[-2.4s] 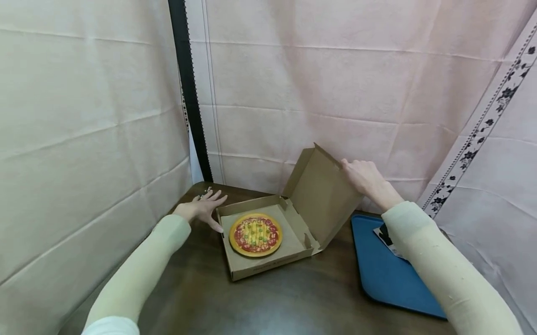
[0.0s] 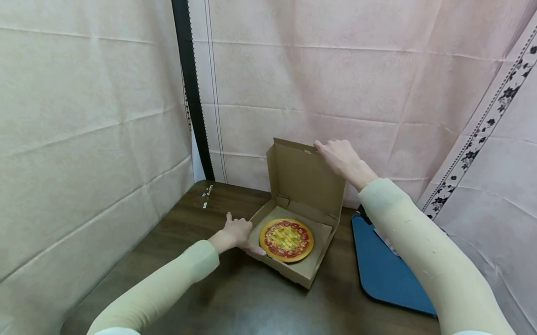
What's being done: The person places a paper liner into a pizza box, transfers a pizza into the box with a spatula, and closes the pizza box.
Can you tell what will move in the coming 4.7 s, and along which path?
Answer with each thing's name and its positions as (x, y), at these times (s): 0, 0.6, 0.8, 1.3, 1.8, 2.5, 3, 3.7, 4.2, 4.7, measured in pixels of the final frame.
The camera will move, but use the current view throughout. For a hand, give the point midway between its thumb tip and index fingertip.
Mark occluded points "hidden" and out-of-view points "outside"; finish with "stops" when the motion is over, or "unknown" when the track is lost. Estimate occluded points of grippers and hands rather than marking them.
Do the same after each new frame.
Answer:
left hand: (255, 242) (272, 247) (273, 247) (271, 244) (248, 165) (262, 156) (266, 155) (268, 153) (269, 155) (271, 160)
right hand: (320, 151) (323, 155) (324, 156) (324, 159) (320, 164) (318, 169) (342, 152) (343, 162) (339, 167) (335, 172)

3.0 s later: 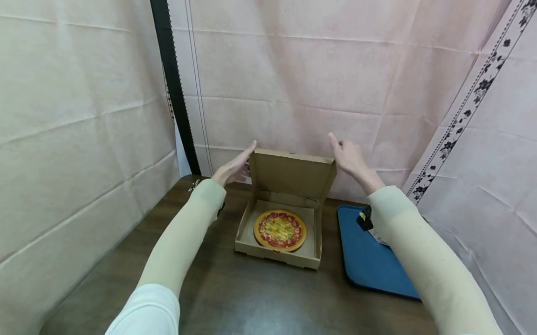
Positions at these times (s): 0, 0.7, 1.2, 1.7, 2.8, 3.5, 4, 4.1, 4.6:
cardboard pizza box: (284, 207) (284, 206) (284, 206) (283, 209) (288, 210) (286, 218) stops
left hand: (251, 149) (253, 147) (254, 149) (256, 154) (264, 165) (260, 194) (260, 209) (259, 212) (259, 220)
right hand: (326, 145) (327, 155) (324, 160) (320, 165) (325, 173) (322, 198) (320, 214) (319, 217) (316, 225)

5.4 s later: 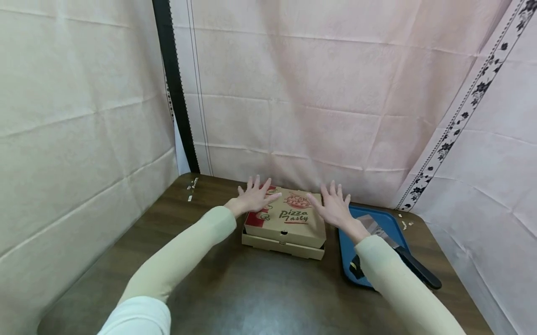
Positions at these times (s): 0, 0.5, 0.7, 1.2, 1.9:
left hand: (273, 187) (279, 198) (279, 201) unknown
right hand: (312, 190) (300, 202) (300, 206) unknown

